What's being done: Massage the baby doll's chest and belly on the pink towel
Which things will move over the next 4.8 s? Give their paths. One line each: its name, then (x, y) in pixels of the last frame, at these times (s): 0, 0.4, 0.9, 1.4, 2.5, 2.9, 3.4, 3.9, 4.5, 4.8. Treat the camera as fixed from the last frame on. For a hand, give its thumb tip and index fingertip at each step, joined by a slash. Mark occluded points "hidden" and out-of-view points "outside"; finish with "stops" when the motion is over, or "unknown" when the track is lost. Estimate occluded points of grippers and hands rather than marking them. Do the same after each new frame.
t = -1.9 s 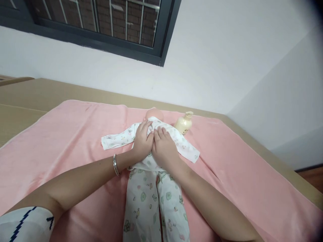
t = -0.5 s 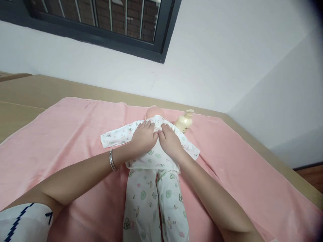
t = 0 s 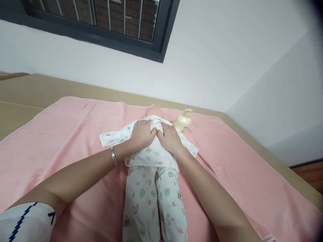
right hand: (158, 128)/(159, 124) (158, 128)/(160, 130) (158, 129)/(157, 121) (158, 126)/(158, 125) (159, 127)/(158, 125) (159, 127)/(159, 127) (159, 127)/(160, 127) (160, 129)/(159, 132) (159, 130)/(156, 129) (159, 126)/(158, 122)

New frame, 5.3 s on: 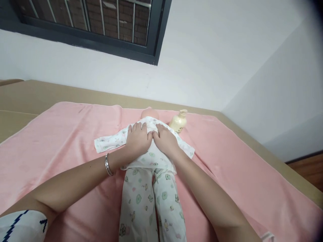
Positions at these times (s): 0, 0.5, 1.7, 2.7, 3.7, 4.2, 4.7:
left hand: (149, 131)/(146, 124) (149, 129)/(145, 124) (141, 121)/(145, 109) (166, 100)/(173, 109) (146, 125)/(171, 137) unknown
right hand: (155, 131)/(154, 129) (154, 129)/(156, 127) (152, 132)/(151, 121) (185, 119)/(185, 104) (124, 172)/(127, 133) (127, 185)/(135, 133) (157, 137)/(167, 113)

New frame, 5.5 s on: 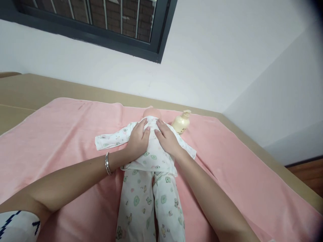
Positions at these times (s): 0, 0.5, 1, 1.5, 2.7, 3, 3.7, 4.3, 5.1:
left hand: (148, 127)/(148, 118) (148, 128)/(149, 119) (149, 129)/(150, 121) (151, 131)/(151, 121) (151, 133)/(150, 125) (151, 129)/(148, 124) (151, 130)/(147, 129) (152, 128)/(148, 124) (151, 136)/(151, 129)
right hand: (154, 130)/(154, 121) (155, 131)/(153, 123) (153, 131)/(157, 121) (158, 128)/(160, 122) (156, 131)/(156, 124) (155, 131)/(155, 124) (157, 129)/(159, 129) (156, 133)/(155, 129) (157, 130)/(157, 123)

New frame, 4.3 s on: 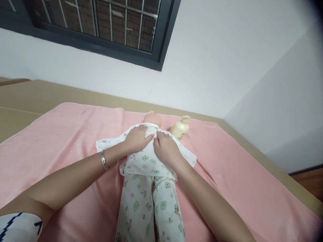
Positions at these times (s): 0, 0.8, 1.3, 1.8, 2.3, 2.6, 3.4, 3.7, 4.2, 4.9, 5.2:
left hand: (152, 132)/(149, 128) (151, 140)/(151, 133) (150, 135)/(149, 127) (151, 135)/(151, 130) (150, 136)/(150, 132) (150, 135)/(149, 134) (151, 132)/(147, 129) (152, 141)/(151, 133) (152, 139)/(149, 130) (150, 134)/(149, 132) (150, 135)/(149, 133)
right hand: (155, 137)/(155, 132) (157, 134)/(157, 127) (155, 135)/(155, 129) (157, 133)/(156, 130) (158, 133)/(159, 134) (158, 133)/(160, 137) (154, 137)/(154, 135) (156, 132)/(158, 130) (155, 133)/(157, 127) (155, 135)/(155, 128) (155, 135)/(157, 131)

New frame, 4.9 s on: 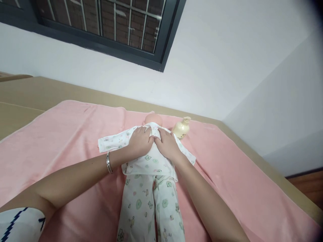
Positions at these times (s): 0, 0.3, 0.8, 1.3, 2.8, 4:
left hand: (151, 135)/(150, 132) (151, 135)/(150, 133) (151, 134)/(149, 135) (151, 136)/(151, 129) (149, 141)/(151, 130) (154, 135)/(157, 129)

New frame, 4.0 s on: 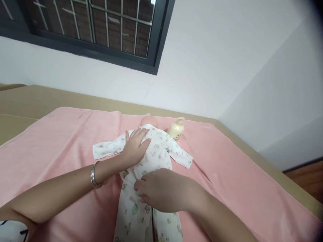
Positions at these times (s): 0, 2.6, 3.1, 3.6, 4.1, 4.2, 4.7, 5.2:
baby doll in white patterned pajamas: (147, 165) (144, 173) stops
left hand: (148, 137)/(151, 131) (151, 132)/(169, 137) (144, 128)/(147, 123) (145, 133)/(145, 125) (146, 135)/(144, 128) (146, 136)/(144, 129) (146, 135)/(145, 130) (147, 134)/(147, 132)

